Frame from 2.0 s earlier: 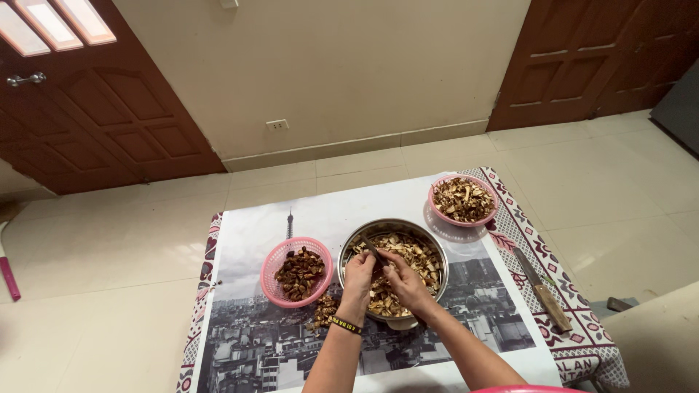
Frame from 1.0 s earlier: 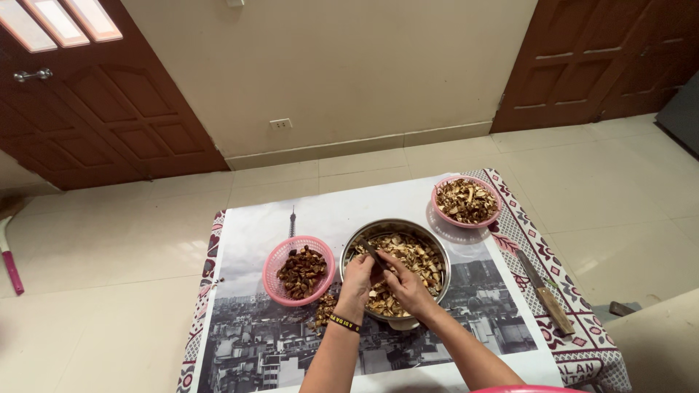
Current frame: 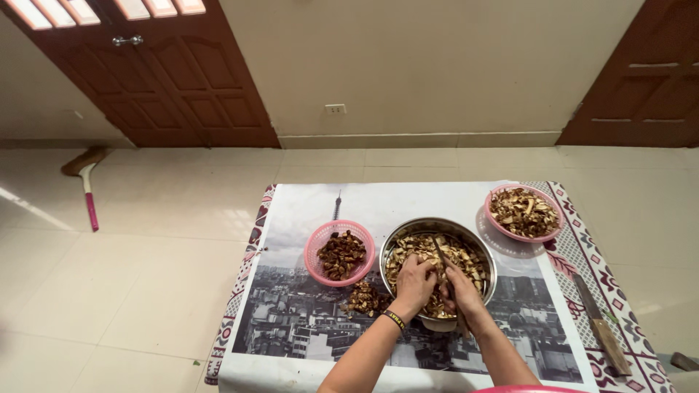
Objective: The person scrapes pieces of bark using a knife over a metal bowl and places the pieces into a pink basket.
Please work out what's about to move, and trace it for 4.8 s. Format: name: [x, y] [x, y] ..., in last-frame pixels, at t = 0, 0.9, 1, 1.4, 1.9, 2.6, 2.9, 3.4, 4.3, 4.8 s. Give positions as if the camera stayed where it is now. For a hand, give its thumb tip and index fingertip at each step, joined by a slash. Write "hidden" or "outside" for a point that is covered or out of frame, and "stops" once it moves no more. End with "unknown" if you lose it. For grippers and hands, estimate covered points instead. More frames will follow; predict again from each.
dark-bladed kitchen knife: [449, 279] [462, 285] [456, 285] [387, 295] [374, 290] [387, 305] [380, 296] [398, 275] [445, 283] [427, 272]
small brown bark piece: hidden [351, 249] [350, 245] [361, 270] [358, 278] [366, 280] [360, 280] [384, 264] [416, 255] [410, 258]
left hand: [432, 272]/[433, 261] [354, 251]/[349, 248] [354, 243]/[353, 241] [362, 262]/[364, 263] [360, 272]/[365, 273] [361, 280]/[365, 284] [353, 281]/[358, 279] [383, 264]/[390, 262] [412, 252]/[414, 252] [413, 252]/[422, 248]
right hand: [449, 271]/[442, 259] [466, 273]/[449, 269] [456, 267]/[446, 292] [381, 294]/[381, 265] [374, 298]/[372, 271] [374, 283]/[369, 282] [375, 286]/[365, 274] [400, 284]/[395, 263] [442, 264]/[433, 253] [426, 280]/[427, 253]

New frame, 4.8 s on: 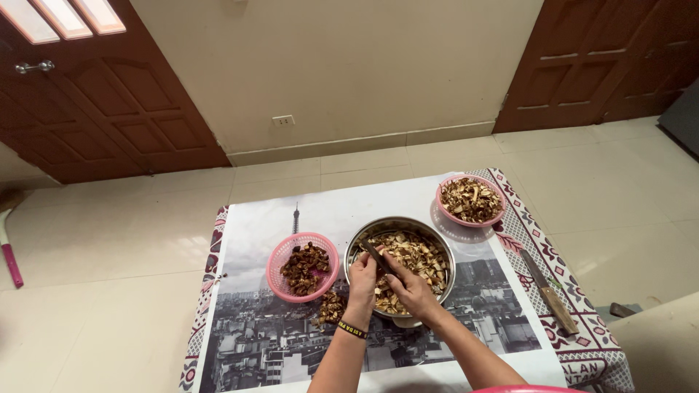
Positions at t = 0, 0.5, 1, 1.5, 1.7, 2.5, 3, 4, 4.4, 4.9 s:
dark-bladed kitchen knife: [388, 270] [387, 267] [396, 280] [386, 269] [387, 269] [388, 269] [404, 276] [409, 277] [388, 270] [404, 276]
right hand: [388, 278]/[386, 251] [390, 276]/[387, 253] [389, 266]/[381, 254] [391, 277]/[385, 251] [390, 276]/[385, 252] [390, 276]/[386, 251] [400, 260]/[388, 256] [404, 258]/[395, 251] [389, 274]/[384, 250] [400, 259]/[388, 252]

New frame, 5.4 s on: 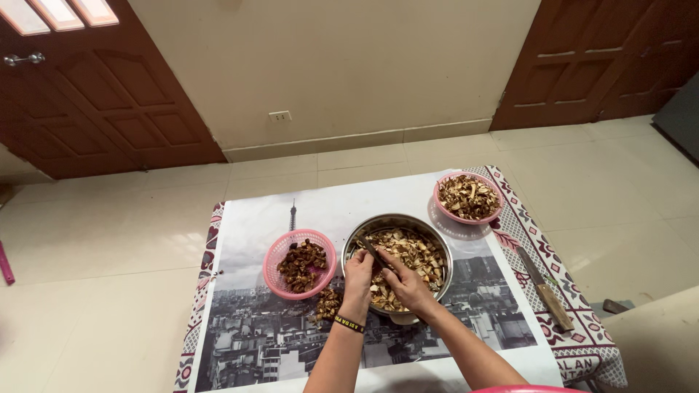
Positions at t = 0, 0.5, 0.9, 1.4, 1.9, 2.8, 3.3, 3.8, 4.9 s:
dark-bladed kitchen knife: [384, 265] [407, 275] [385, 265] [400, 280] [402, 272] [403, 281] [416, 262] [410, 270] [405, 276]
small brown bark piece: [368, 254] [371, 255] [368, 256] [378, 252] [379, 253] [386, 248] [376, 249] [388, 251] [388, 247]
left hand: [371, 250]/[374, 251] [368, 251]/[372, 252] [369, 251]/[376, 252] [373, 249]/[375, 250] [376, 247]/[379, 249] [384, 246]/[390, 249] [376, 246]/[378, 249] [387, 246]/[389, 248] [387, 246]/[390, 251]
right hand: [384, 273]/[380, 250] [402, 256]/[399, 243] [386, 272]/[382, 248] [395, 260]/[387, 249] [404, 256]/[405, 282] [396, 256]/[389, 246] [420, 248]/[410, 252] [414, 255]/[402, 264] [399, 258]/[392, 247]

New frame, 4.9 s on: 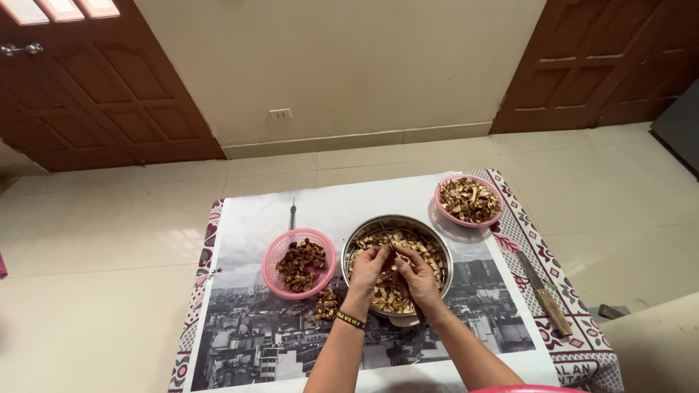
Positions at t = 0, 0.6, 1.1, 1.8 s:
left hand: [388, 248]/[390, 252] [379, 246]/[381, 252] [381, 248]/[383, 254] [395, 263]/[389, 264]

